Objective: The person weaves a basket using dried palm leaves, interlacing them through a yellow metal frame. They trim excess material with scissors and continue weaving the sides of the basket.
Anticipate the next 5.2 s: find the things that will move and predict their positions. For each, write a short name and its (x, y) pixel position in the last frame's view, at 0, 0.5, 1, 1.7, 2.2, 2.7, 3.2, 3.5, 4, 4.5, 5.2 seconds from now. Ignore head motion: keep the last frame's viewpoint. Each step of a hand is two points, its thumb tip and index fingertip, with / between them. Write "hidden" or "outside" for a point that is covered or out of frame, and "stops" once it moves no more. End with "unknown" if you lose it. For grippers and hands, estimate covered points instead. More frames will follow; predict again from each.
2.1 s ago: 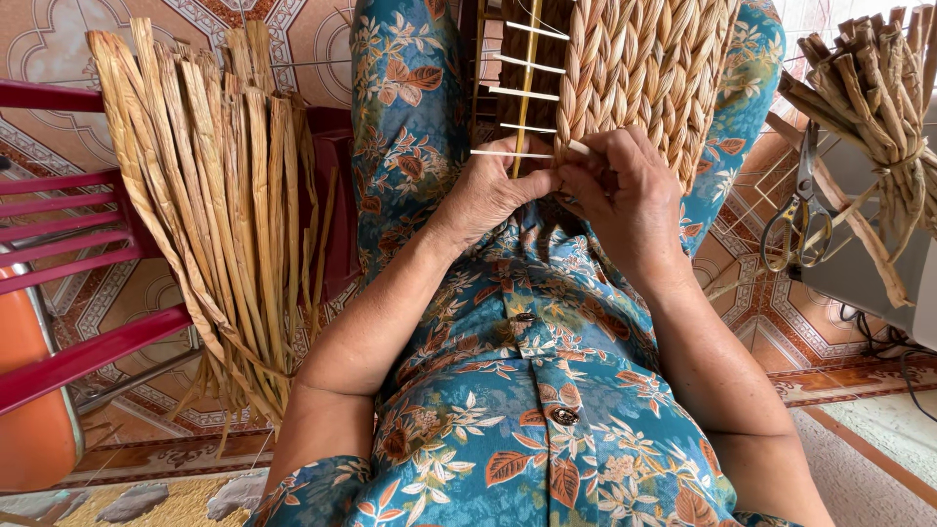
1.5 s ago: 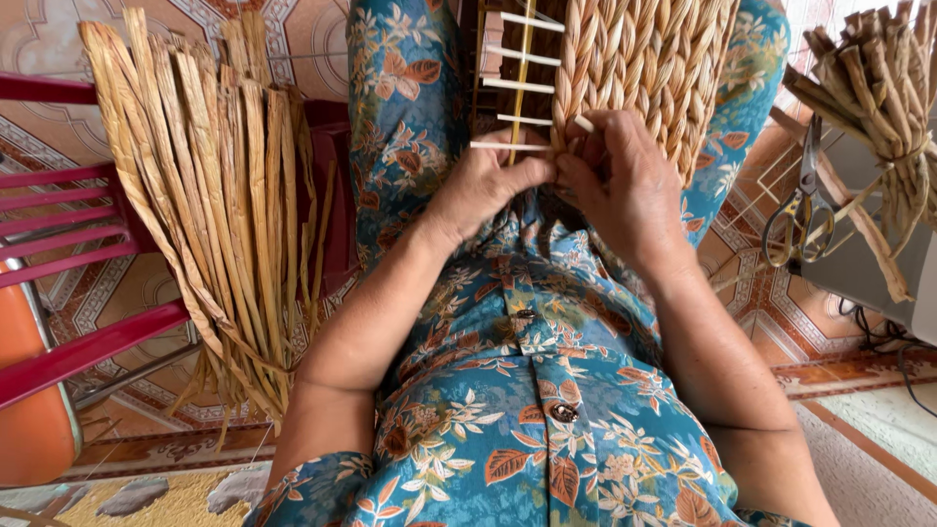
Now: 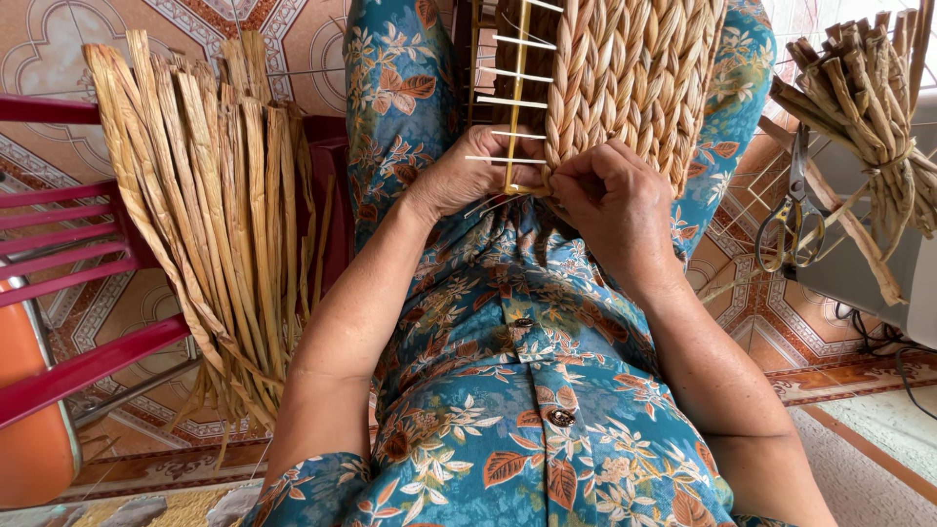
woven basket with yellow metal frame: (603, 91) (594, 86) (587, 89) (589, 93) (596, 86) (656, 57) (591, 119) (641, 130) (647, 141) (600, 119) (594, 125)
metal scissors: (794, 208) (794, 208) (794, 208) (794, 208) (794, 208) (794, 208) (794, 208) (794, 208) (805, 188) (834, 246) (769, 215)
left hand: (540, 177)/(551, 160) (531, 149)/(535, 133) (519, 96)/(535, 97) (507, 28)/(554, 26) (481, 111)/(492, 78) (527, 123)/(544, 115) (725, 51)/(796, 50) (697, 107)/(756, 92) (416, 154)/(399, 105) (401, 193)/(393, 143) (401, 206)/(391, 150)
right hand: (559, 180)/(570, 176) (549, 210)/(555, 177) (559, 182)/(565, 171) (557, 176)/(553, 174) (619, 171)/(625, 155) (783, 112)/(768, 47) (713, 205)/(673, 178) (789, 201)/(789, 184) (795, 232)/(836, 207) (835, 289)/(864, 251) (751, 265)/(829, 205)

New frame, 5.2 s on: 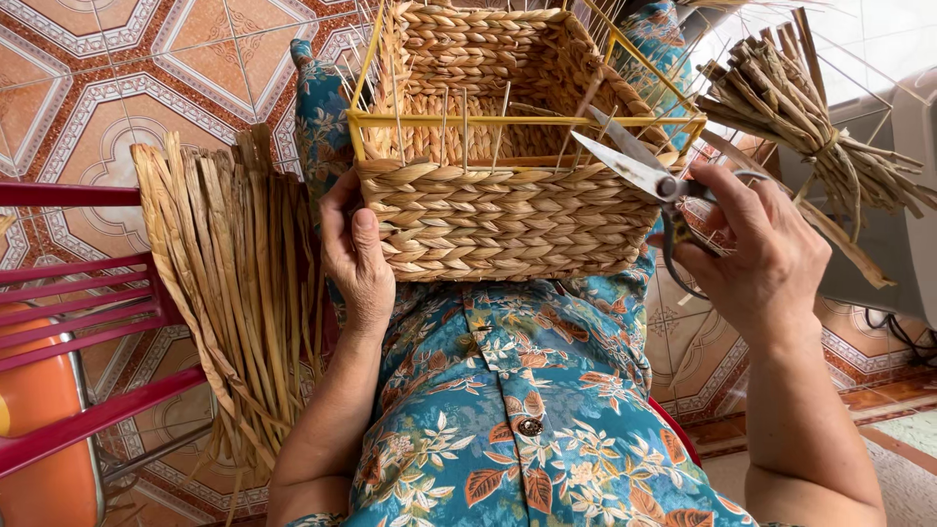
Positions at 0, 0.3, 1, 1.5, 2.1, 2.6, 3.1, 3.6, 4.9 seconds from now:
metal scissors: (671, 190) (652, 176) (654, 217) (632, 196) (600, 207) (639, 217) (576, 189) (606, 225) (565, 214)
right hand: (668, 235)/(702, 170) (654, 229)/(677, 154) (655, 271)/(668, 195) (641, 251)/(654, 185) (608, 265)/(624, 195) (617, 263)/(634, 198) (578, 236)/(590, 178) (619, 243)/(618, 206) (548, 270)/(575, 195)

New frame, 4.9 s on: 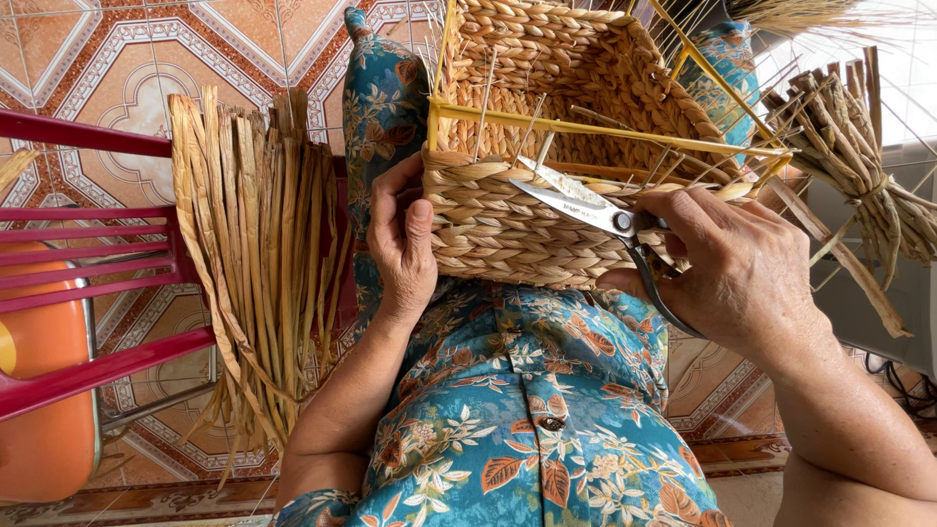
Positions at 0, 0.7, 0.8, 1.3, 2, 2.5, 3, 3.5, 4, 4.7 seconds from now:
woven basket with yellow metal frame: (583, 146) (585, 146) (577, 143) (572, 132) (558, 120) (564, 124) (594, 134) stops
metal scissors: (625, 222) (657, 235) (741, 199) (880, 166) (797, 233) (807, 202) (810, 228) stops
left hand: (423, 204)/(420, 160) (423, 204)/(419, 162) (421, 204)/(420, 160) (415, 195)/(403, 153) (407, 192)/(396, 148) (408, 196)/(397, 149) (431, 199)/(388, 164) (509, 198)/(533, 166) (512, 200)/(521, 149) (508, 194)/(533, 157)
right hand: (602, 277)/(644, 204) (634, 260)/(672, 213) (694, 248)/(749, 190) (846, 186)/(877, 171) (780, 250)/(813, 234) (781, 226)/(824, 211) (870, 222)/(884, 198) (560, 254)/(566, 186) (541, 256)/(560, 172) (599, 264)/(630, 186)

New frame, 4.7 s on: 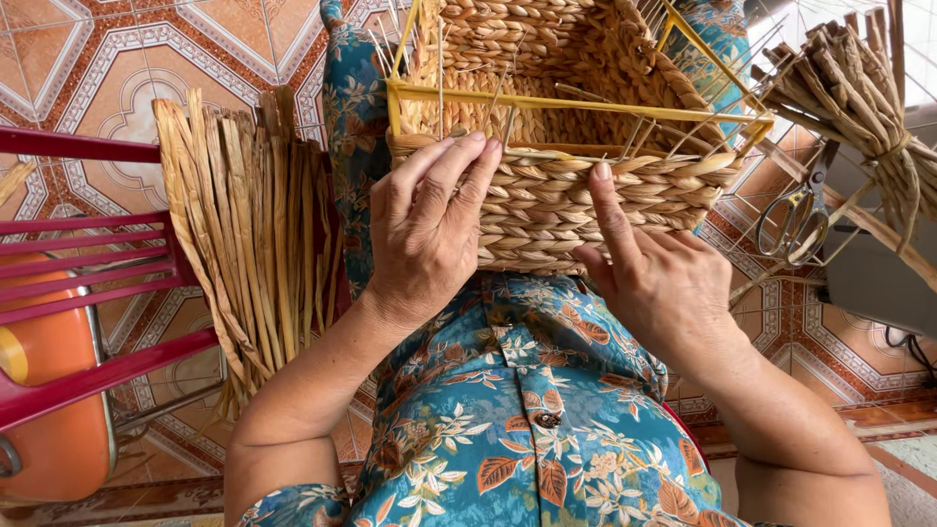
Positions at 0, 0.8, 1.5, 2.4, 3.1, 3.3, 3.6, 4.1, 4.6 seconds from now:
woven basket with yellow metal frame: (556, 124) (555, 132) (563, 141) (504, 150) (518, 144) (531, 145) (541, 141) stops
single dried leaf strip: (868, 201) (868, 201) (868, 201) (868, 201) (868, 201) (868, 201) (865, 237) (846, 191) (821, 207)
left hand: (476, 184)/(495, 144) (390, 191)/(370, 144) (425, 257)/(386, 188) (340, 233)/(348, 219) (326, 220)/(326, 203) (330, 223)/(327, 200) (268, 221)/(266, 200) (597, 340)/(613, 248) (645, 242)/(668, 229)
right hand: (577, 251)/(600, 169) (693, 231)/(744, 169) (733, 198)/(708, 184) (734, 196)/(714, 166) (784, 277)/(771, 281) (763, 271)/(754, 274) (795, 301)/(791, 302) (676, 342)/(674, 337) (782, 266)/(788, 252)

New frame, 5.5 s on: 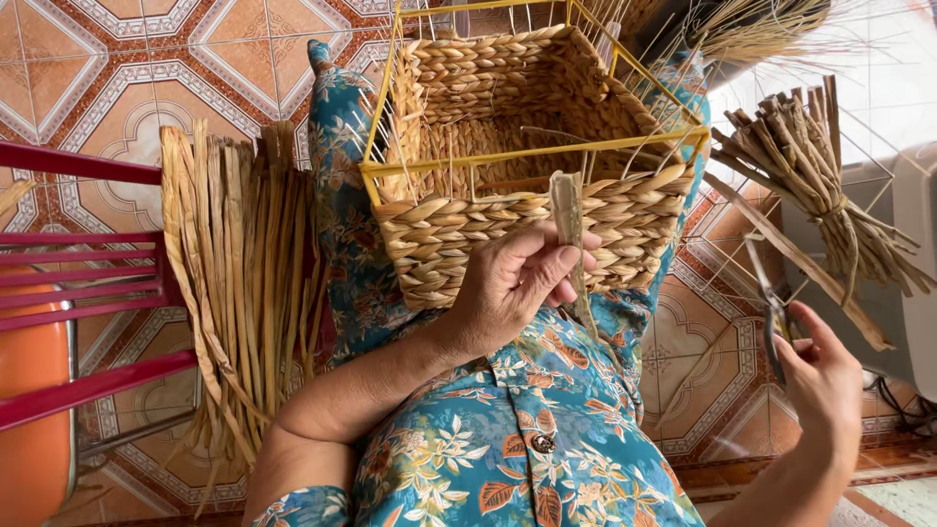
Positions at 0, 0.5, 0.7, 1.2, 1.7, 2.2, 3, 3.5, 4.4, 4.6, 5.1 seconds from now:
metal scissors: (775, 310) (619, 283) (605, 280) (601, 292) (614, 302) (630, 260) (606, 295) (620, 270) (598, 281) (598, 285) (648, 279)
single dried leaf strip: (574, 263) (578, 272) (577, 272) (581, 281) (582, 291) (588, 293) (582, 285) (583, 287) (581, 288) (581, 292) (578, 303)
left hand: (571, 251)/(596, 239) (574, 271)/(583, 265) (571, 272)/(579, 266) (576, 279)/(585, 271) (580, 283)/(585, 279) (567, 277)/(580, 262) (570, 274)/(572, 266) (563, 269)/(576, 257) (570, 276)/(569, 263) (570, 277)/(572, 263) (552, 269)/(556, 261)
right hand: (772, 336)/(796, 305) (582, 349)/(624, 253) (559, 341)/(608, 248) (560, 345)/(598, 265) (568, 330)/(598, 268) (610, 320)/(596, 252) (578, 342)/(592, 267) (587, 321)/(591, 270) (563, 334)/(598, 260) (562, 331)/(594, 265) (612, 309)/(633, 257)

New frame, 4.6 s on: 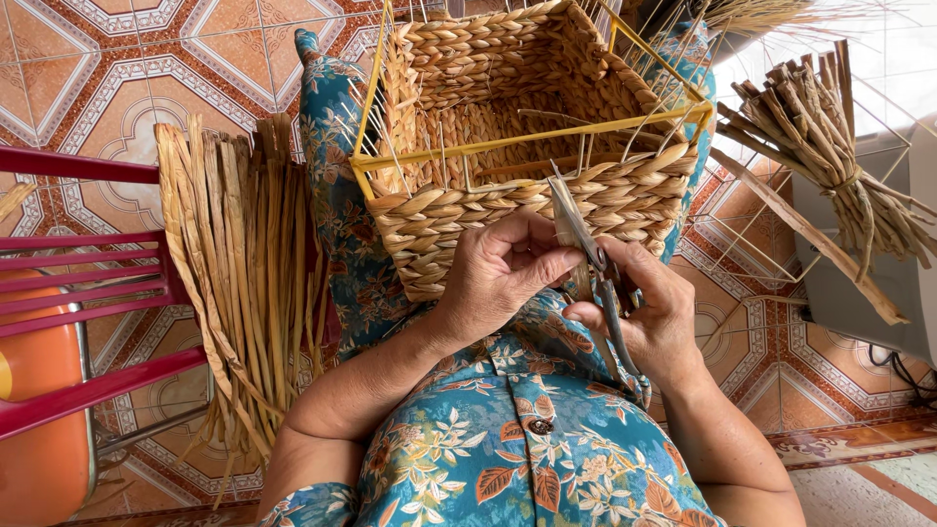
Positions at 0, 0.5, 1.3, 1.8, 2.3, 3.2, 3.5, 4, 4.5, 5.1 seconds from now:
woven basket with yellow metal frame: (524, 143) (524, 143) (524, 143) (524, 143) (524, 143) (524, 143) (524, 143) (533, 153) (531, 162) (526, 164)
metal scissors: (600, 266) (650, 259) (769, 225) (778, 222) (769, 230) stops
single dried leaf strip: (583, 274) (581, 285) (504, 242) (509, 258) (547, 197) (575, 291) (546, 276) (622, 233) (618, 238) (580, 223)
left hand: (572, 259)/(573, 245) (553, 251)/(557, 242) (475, 202)/(482, 198) (480, 211)/(489, 220) (518, 213)/(545, 199) (480, 284)/(467, 275) (487, 277)/(477, 259) (505, 171)/(499, 181) (470, 206)/(466, 186) (467, 209)/(454, 220)
right hand: (565, 314)/(596, 246) (615, 291)/(636, 237) (754, 243)/(782, 229) (760, 232)/(799, 218) (810, 270)/(811, 227) (723, 287)/(717, 280) (557, 277)/(564, 265) (639, 243)/(652, 237) (590, 226)/(609, 234) (543, 216)/(560, 207)

